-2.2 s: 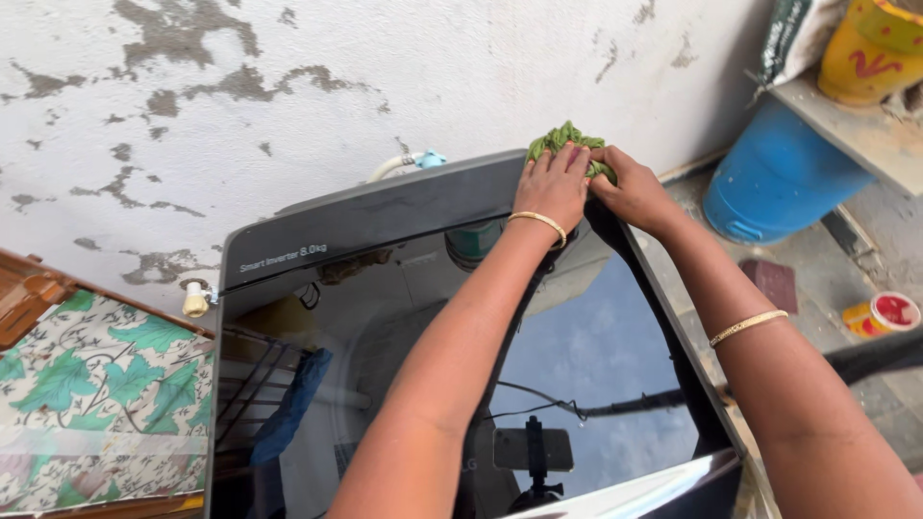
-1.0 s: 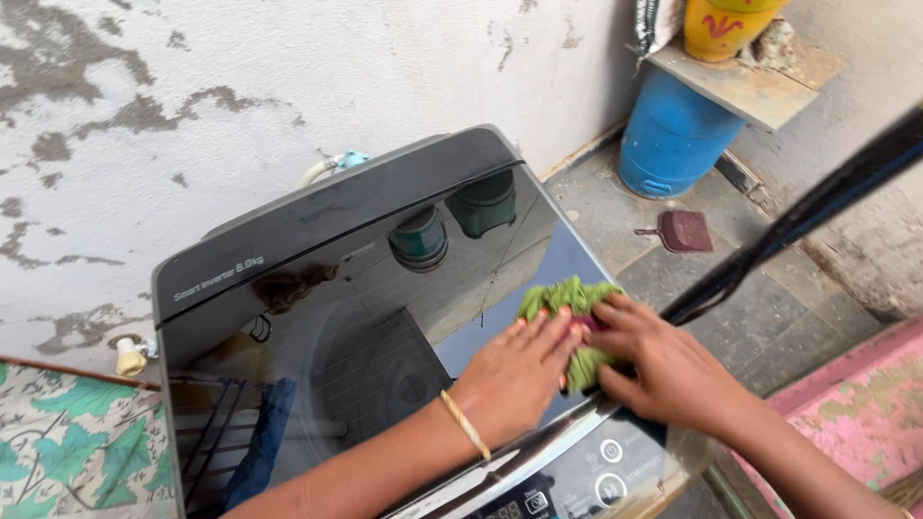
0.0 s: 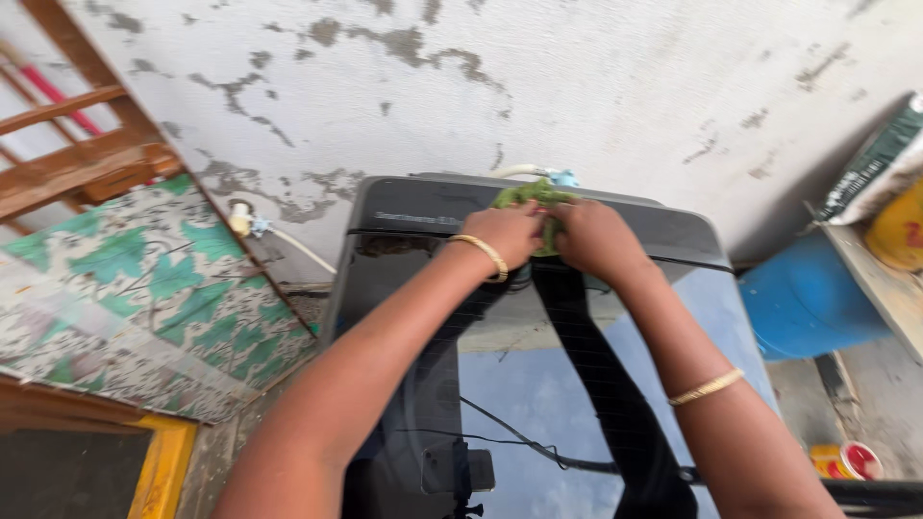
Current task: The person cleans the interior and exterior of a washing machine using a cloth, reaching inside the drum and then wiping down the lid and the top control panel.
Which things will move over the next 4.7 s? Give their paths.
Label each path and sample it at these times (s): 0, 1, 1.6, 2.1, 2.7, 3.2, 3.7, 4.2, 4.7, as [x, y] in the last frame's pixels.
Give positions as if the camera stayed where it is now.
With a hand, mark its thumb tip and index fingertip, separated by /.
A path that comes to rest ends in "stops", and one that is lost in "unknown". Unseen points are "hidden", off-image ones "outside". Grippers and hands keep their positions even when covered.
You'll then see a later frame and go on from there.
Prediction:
green cloth: [534, 205] [474, 249] [732, 294] [548, 303] [364, 265] [373, 381] [728, 406] [666, 453] [321, 434]
left hand: [536, 241]/[537, 220] [483, 294]/[477, 276] [724, 317]/[722, 311] [537, 350]/[532, 333] [378, 313]/[382, 290] [385, 437]/[391, 400] [714, 455]/[711, 440] [670, 518]/[653, 496] [352, 485]/[346, 457]
right hand: [564, 235]/[553, 218] [512, 278]/[498, 260] [766, 340]/[742, 308] [570, 351]/[557, 330] [392, 310]/[373, 270] [413, 427]/[386, 391] [773, 466]/[734, 423] [706, 509]/[669, 470] [364, 464]/[332, 435]

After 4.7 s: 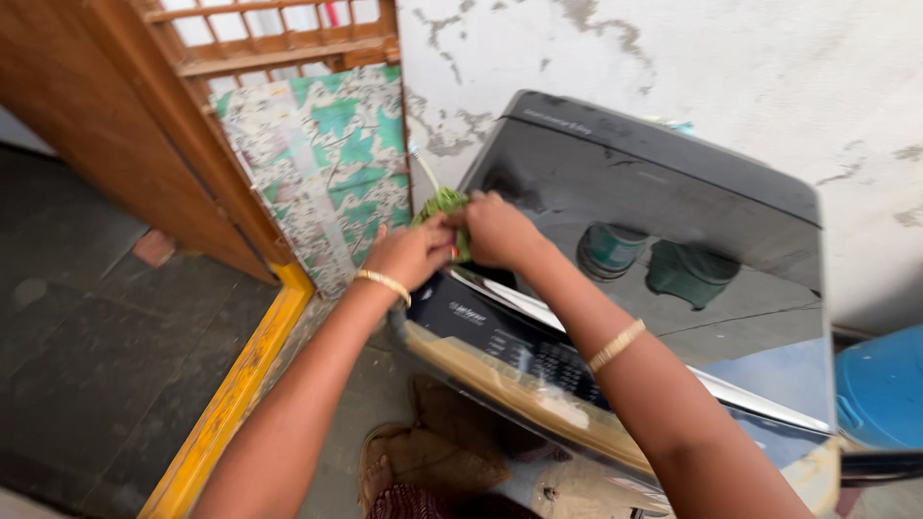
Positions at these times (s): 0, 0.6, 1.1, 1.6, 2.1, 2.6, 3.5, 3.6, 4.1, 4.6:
green cloth: [446, 213] [504, 233] [771, 371] [829, 460] [588, 351] [410, 248] [400, 315] [408, 324] [563, 425] [809, 515]
left hand: [455, 252]/[454, 241] [509, 279]/[506, 266] [750, 420]/[758, 404] [780, 511]/[812, 488] [561, 379]/[582, 363] [398, 283]/[410, 258] [389, 348]/[388, 344] [395, 353]/[392, 350] [547, 444]/[544, 442] outside
right hand: [464, 249]/[450, 223] [534, 277]/[506, 245] [784, 433]/[771, 384] outside/[827, 480] [593, 402]/[593, 350] [414, 286]/[406, 249] [405, 361]/[399, 340] [417, 367]/[410, 350] [579, 468]/[575, 458] outside

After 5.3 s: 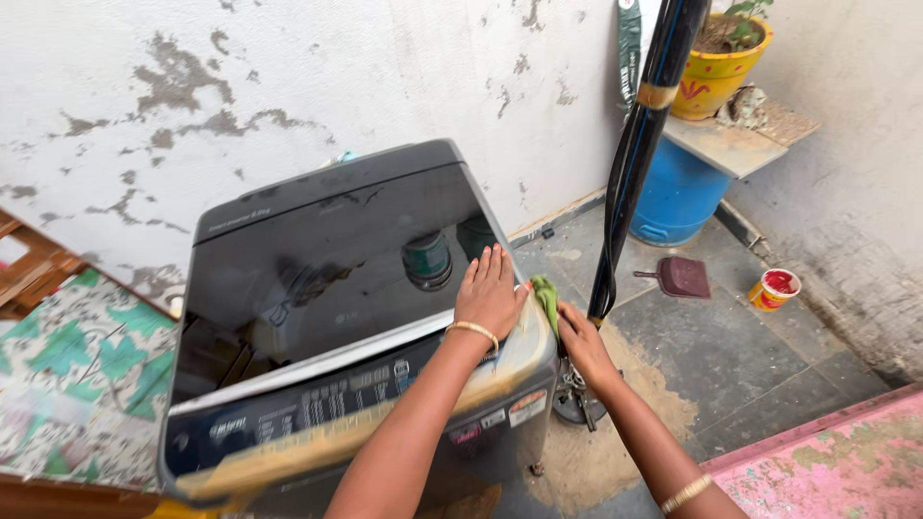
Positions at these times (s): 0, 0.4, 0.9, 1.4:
green cloth: [545, 298] [542, 279] [485, 176] [467, 155]
left hand: [527, 286]/[503, 253] [501, 212]/[477, 191] [472, 170]/[453, 157] [463, 167]/[445, 155]
right hand: [557, 319]/[549, 306] [551, 304]/[549, 281] [489, 188]/[491, 173] [470, 166]/[467, 162]

